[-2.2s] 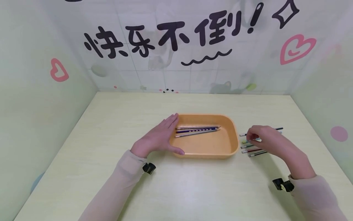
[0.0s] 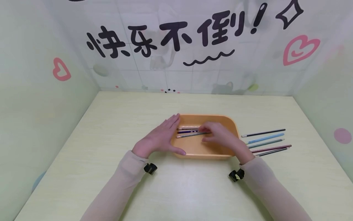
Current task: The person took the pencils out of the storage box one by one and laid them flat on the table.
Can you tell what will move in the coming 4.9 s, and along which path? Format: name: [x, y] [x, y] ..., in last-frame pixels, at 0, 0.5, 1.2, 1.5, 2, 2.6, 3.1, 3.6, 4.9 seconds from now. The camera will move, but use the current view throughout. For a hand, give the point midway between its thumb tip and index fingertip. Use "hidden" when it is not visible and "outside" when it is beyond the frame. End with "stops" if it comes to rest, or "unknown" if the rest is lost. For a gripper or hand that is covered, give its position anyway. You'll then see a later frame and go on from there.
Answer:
gray-green pencil with eraser: [197, 134] [202, 144] [202, 146] [204, 144] [214, 143] [241, 141] [269, 149] [271, 152] [268, 156]
right hand: [196, 135] [199, 144] [200, 146] [203, 146] [212, 144] [236, 143] [264, 150] [272, 155] [268, 156]

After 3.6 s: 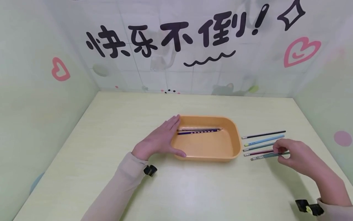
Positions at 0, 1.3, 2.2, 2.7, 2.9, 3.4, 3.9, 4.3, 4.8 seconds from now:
right hand: [272, 157] [268, 158] [263, 150] [250, 143] [243, 140] [225, 137] [209, 135] [202, 134] [196, 135]

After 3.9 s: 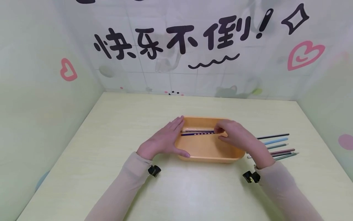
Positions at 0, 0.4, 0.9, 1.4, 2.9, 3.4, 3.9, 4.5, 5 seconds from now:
dark blue pencil with pale spots: [202, 134] [202, 134] [202, 133] [205, 139] [215, 136] [238, 139] [263, 150] [280, 159] [281, 165]
right hand: [213, 136] [206, 135] [200, 136] [202, 138] [216, 138] [237, 140] [260, 151] [274, 160] [275, 165]

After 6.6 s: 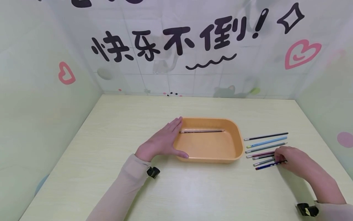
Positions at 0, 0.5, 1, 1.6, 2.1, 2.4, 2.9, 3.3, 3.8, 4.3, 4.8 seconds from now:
black pencil with eraser: [202, 131] [202, 131] [202, 131] [202, 131] [202, 131] [202, 131] [202, 132] [204, 137] [205, 140] [223, 132] hidden
right hand: [275, 162] [268, 157] [253, 143] [230, 135] [218, 133] [212, 134] [205, 136] [207, 138] [210, 141] [226, 137] unknown

